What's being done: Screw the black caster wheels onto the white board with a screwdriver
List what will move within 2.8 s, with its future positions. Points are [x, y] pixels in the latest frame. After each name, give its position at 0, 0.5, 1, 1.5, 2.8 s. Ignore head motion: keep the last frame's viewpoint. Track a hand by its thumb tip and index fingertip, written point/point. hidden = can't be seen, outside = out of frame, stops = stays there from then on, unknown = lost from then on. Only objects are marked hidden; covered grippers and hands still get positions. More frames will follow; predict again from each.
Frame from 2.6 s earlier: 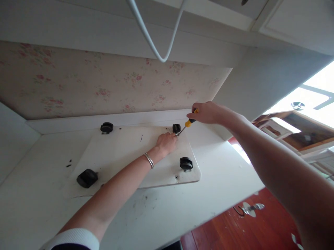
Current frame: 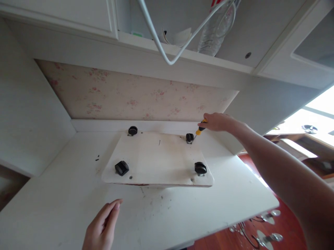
left hand: [121, 207]/[121, 205] [123, 206]/[125, 202] [124, 205]/[126, 202] [126, 203]/[128, 200] [123, 202]/[126, 200]

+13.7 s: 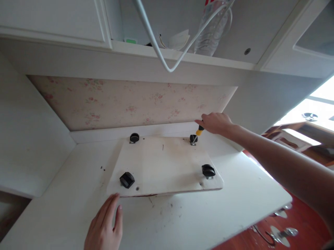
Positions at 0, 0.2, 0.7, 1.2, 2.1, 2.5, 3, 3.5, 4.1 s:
left hand: [122, 209]/[119, 196] [122, 209]/[119, 195] [122, 209]/[120, 195] [123, 210]/[121, 195] [124, 209]/[124, 197] [123, 209]/[124, 196] [119, 211]/[127, 203] [118, 213]/[127, 202] [121, 212]/[129, 198]
right hand: [196, 121]/[202, 121] [197, 124]/[200, 121] [199, 122]/[204, 120] [198, 125]/[202, 122] [198, 126]/[205, 124] stops

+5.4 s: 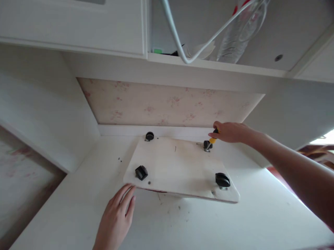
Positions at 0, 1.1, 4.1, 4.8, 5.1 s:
yellow and black screwdriver: [213, 139] [218, 139] hidden [227, 141] [228, 140]
small black screw: [119, 158] hidden hidden [211, 142] [210, 141]
left hand: [133, 200]/[136, 188] [121, 160]/[117, 161] [144, 176]/[145, 176] [162, 197]/[160, 186] [162, 196]/[159, 185]
right hand: [209, 133]/[216, 130] [216, 131]/[228, 133] unknown

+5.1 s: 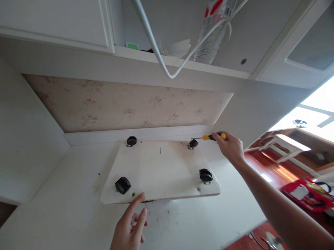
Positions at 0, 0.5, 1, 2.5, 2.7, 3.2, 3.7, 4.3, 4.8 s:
yellow and black screwdriver: [208, 138] [202, 132] [197, 134] hidden [191, 133] [192, 133] [193, 134] [194, 134] [196, 134]
small black screw: [193, 139] [189, 140] [190, 145] hidden [189, 145] stops
right hand: [214, 133]/[215, 135] [207, 123]/[210, 128] [198, 126]/[201, 129] unknown

